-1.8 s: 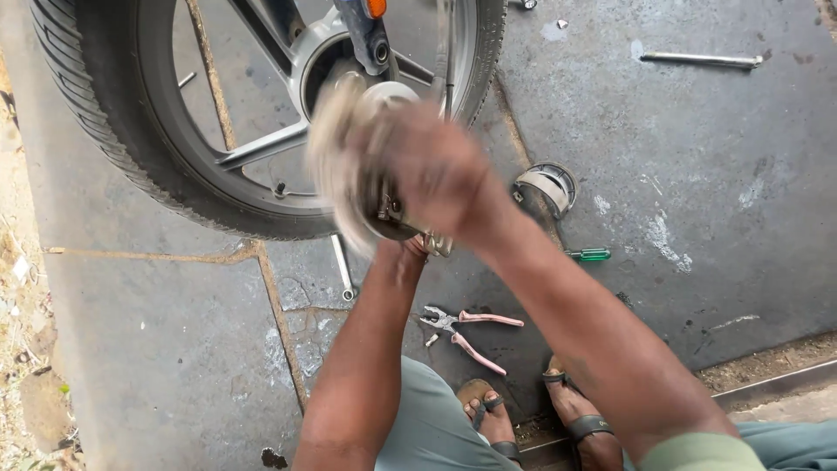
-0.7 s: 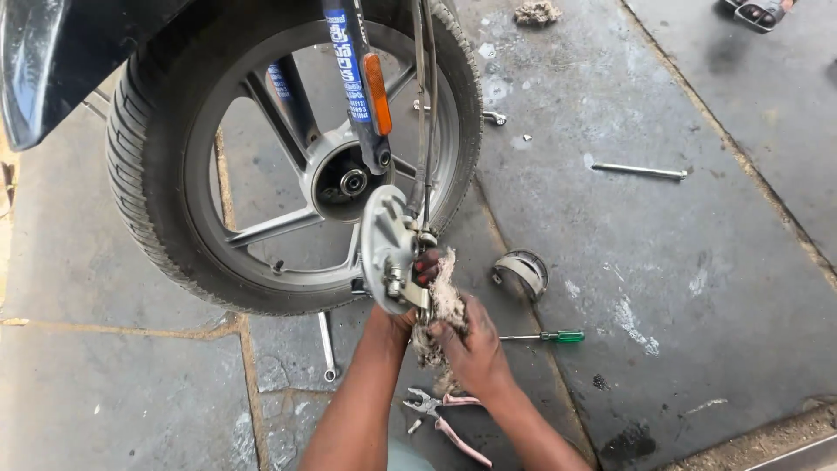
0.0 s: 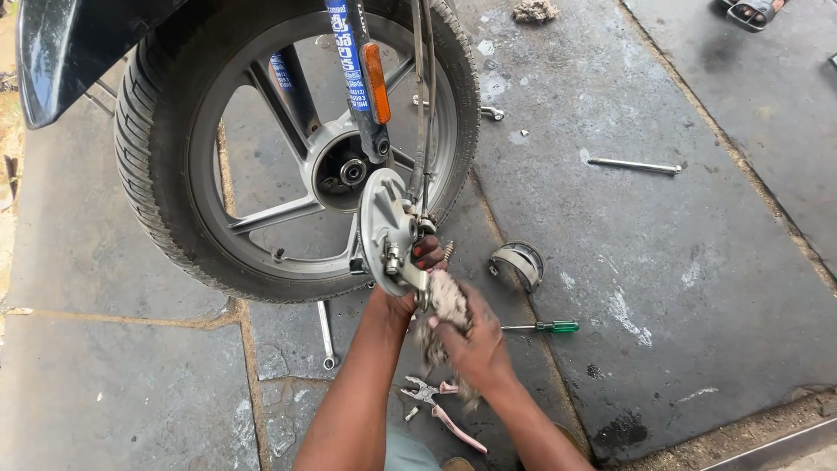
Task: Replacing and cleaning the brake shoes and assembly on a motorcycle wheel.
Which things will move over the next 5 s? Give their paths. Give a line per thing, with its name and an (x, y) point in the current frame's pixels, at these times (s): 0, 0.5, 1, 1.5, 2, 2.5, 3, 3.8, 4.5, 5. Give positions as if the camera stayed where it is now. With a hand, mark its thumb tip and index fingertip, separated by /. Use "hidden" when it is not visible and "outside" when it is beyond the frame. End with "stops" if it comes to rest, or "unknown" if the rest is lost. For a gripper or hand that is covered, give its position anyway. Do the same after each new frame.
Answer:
round silver brake backing plate: (387, 232) (390, 233) (386, 232) (389, 232) (385, 229) (386, 234) (385, 232) (389, 232) (413, 226) (420, 237)
off-white cotton waste rag: (445, 314) (435, 357) (443, 358) (446, 353) (441, 361) (432, 370) (434, 362) (436, 359) (440, 354) (444, 335)
left hand: (410, 230)/(413, 243) (407, 231)/(419, 237) (410, 232)/(417, 240) (410, 232)/(416, 244) (413, 233)/(415, 245) (406, 231)/(431, 226) (409, 225)/(434, 221) (406, 224)/(433, 220) (418, 228)/(433, 232) (419, 232)/(438, 235)
right hand: (428, 327)/(440, 307) (431, 323)/(448, 281) (428, 335)/(434, 314) (433, 327)/(437, 303) (425, 337)/(433, 312) (428, 339)/(435, 312) (427, 342)/(437, 308) (431, 339)/(439, 305) (440, 322)/(449, 296) (448, 306)/(455, 268)

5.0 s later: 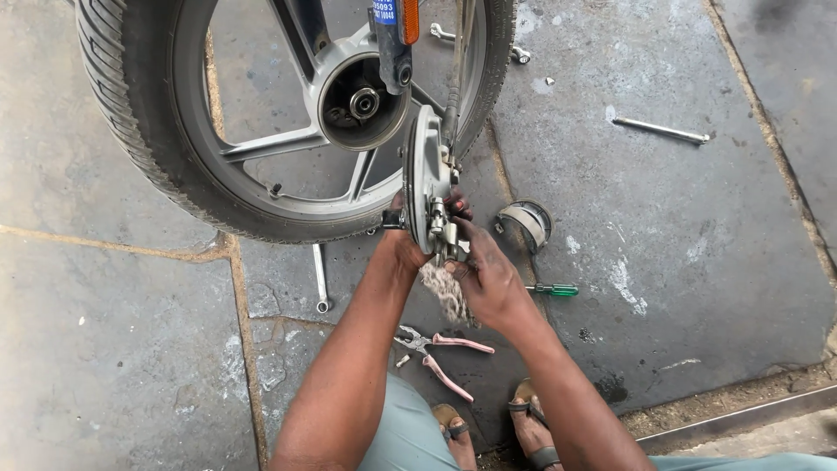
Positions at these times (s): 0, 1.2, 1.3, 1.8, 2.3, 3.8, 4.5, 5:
round silver brake backing plate: (426, 179) (484, 179) (476, 176) (462, 162) (427, 166) (443, 124) (448, 140) (448, 140)
off-white cotton waste rag: (445, 289) (445, 267) (456, 303) (440, 265) (470, 305) (481, 294) (506, 217) (546, 203)
left hand: (424, 174)/(446, 179) (427, 148)/(436, 154) (418, 146)/(434, 151) (415, 151)/(457, 159) (420, 174)/(451, 174) (427, 127)/(410, 118) (470, 205)/(468, 204) (438, 196)/(518, 217)
right hand: (452, 258)/(463, 218) (462, 255)/(457, 240) (465, 277)/(462, 256) (459, 243)/(468, 221) (448, 298)/(467, 240) (492, 278)/(486, 277) (514, 240)/(505, 225) (505, 220)/(507, 191)

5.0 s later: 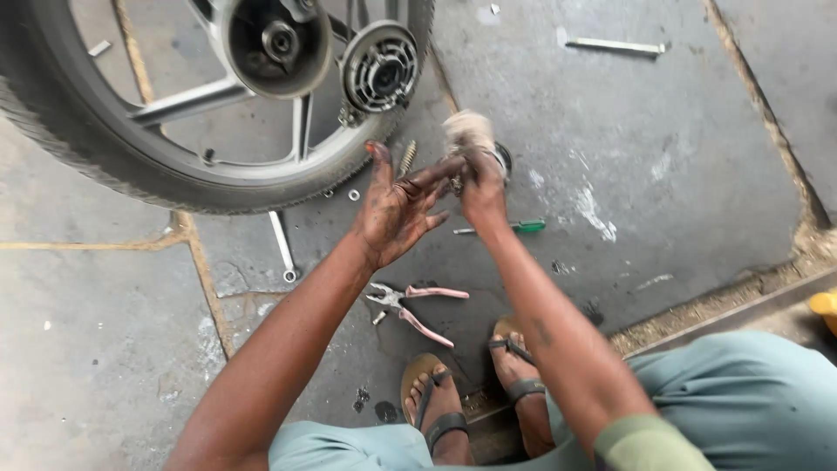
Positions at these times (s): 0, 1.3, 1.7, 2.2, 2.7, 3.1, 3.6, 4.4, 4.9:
off-white cotton waste rag: (468, 135) (435, 249) (419, 257) stops
curved worn brake shoe: (478, 168) (478, 168) (470, 184) (485, 211) (467, 228) (466, 246) (460, 244) (476, 258) (474, 260)
curved worn brake shoe: (504, 161) (504, 161) (482, 184) (494, 211) (503, 223) (496, 239) (484, 250) (509, 244) (503, 257)
left hand: (377, 146)/(468, 163) (441, 247)/(414, 235) (442, 248)/(421, 237) (444, 243)/(434, 240) (467, 246)/(456, 229) (460, 256)/(453, 245) (461, 256)/(453, 247) (469, 260)/(465, 255) (474, 263)/(468, 256)
right hand: (463, 171)/(461, 140) (527, 152)/(531, 138) (487, 193)/(499, 178) (493, 225)/(487, 219) (504, 254)/(506, 238) (496, 268)/(499, 247) (489, 279)/(495, 257) (502, 259)/(506, 241) (504, 245)/(507, 245)

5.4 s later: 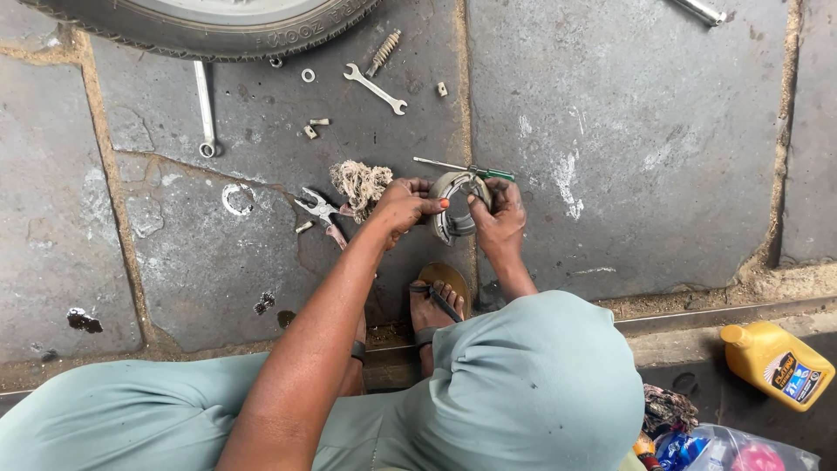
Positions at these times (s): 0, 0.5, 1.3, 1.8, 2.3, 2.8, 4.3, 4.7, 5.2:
curved worn brake shoe: (443, 205) (444, 210) (437, 174) (445, 206) (443, 178) (459, 193) (464, 167) (475, 171) (468, 162)
curved worn brake shoe: (475, 199) (477, 205) (462, 194) (504, 207) (506, 182) (493, 181) (492, 212) (504, 168) (490, 155)
left hand: (445, 203)/(439, 190) (448, 207)/(443, 196) (437, 190)/(437, 167) (445, 191)/(453, 188) (444, 183)/(441, 173) (434, 195)/(450, 175) (465, 184)/(459, 162) (452, 173)/(463, 172) (449, 169)/(452, 163)
right hand: (475, 196)/(486, 183) (473, 199)/(486, 186) (451, 230)/(464, 195) (515, 201)/(500, 183) (494, 199)/(507, 192) (487, 215)/(501, 199) (483, 193)/(482, 170) (505, 166)/(492, 157) (465, 193)/(468, 191)

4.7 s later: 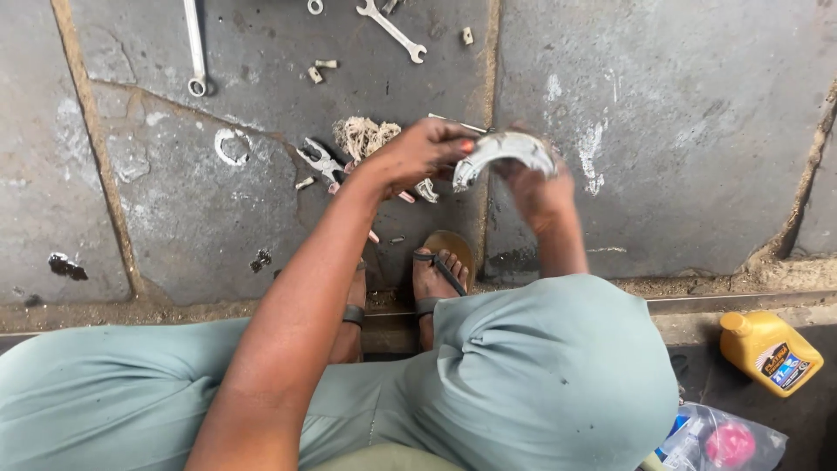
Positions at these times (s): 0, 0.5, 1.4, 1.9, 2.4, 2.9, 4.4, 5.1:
off-white cotton waste rag: (368, 140) (368, 140) (368, 140) (368, 140) (368, 140) (368, 140) (359, 154) (476, 171)
curved worn brake shoe: (494, 149) (486, 137) (400, 104) (552, 217) outside hidden hidden hidden
curved worn brake shoe: (526, 149) (511, 133) (483, 160) (575, 216) outside hidden hidden hidden
small metal spring: hidden hidden (504, 169) (504, 169) (504, 169) (504, 169) (578, 189) (593, 185)
left hand: (470, 150)/(480, 149) (465, 144)/(468, 137) (394, 125)/(389, 127) (462, 192)/(459, 177) (410, 135)/(414, 121) (399, 131)/(397, 113) (375, 154)/(363, 151) (463, 201)/(486, 183)
right hand: (527, 147)/(513, 136) (480, 172)/(483, 170) (473, 187)/(470, 167) (549, 231)/(561, 223) (802, 434)/outside (595, 269)/(602, 262) (577, 197)/(587, 184) (554, 235)/(534, 205)

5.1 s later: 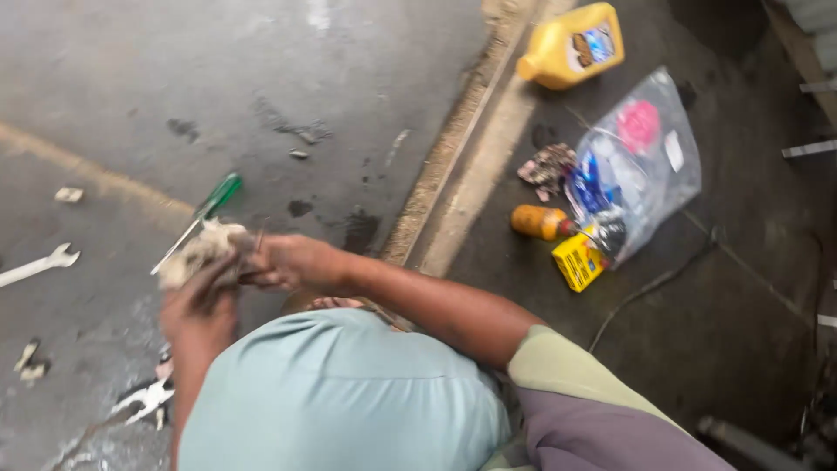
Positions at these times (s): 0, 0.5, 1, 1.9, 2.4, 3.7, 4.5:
off-white cotton waste rag: (201, 255) hidden hidden (100, 442) stops
yellow brake shoes box: (578, 260) (578, 260) (572, 276) outside hidden outside outside
right hand: (276, 230)/(243, 229) (610, 214)/(620, 214) (549, 265)/(544, 276) outside outside outside outside

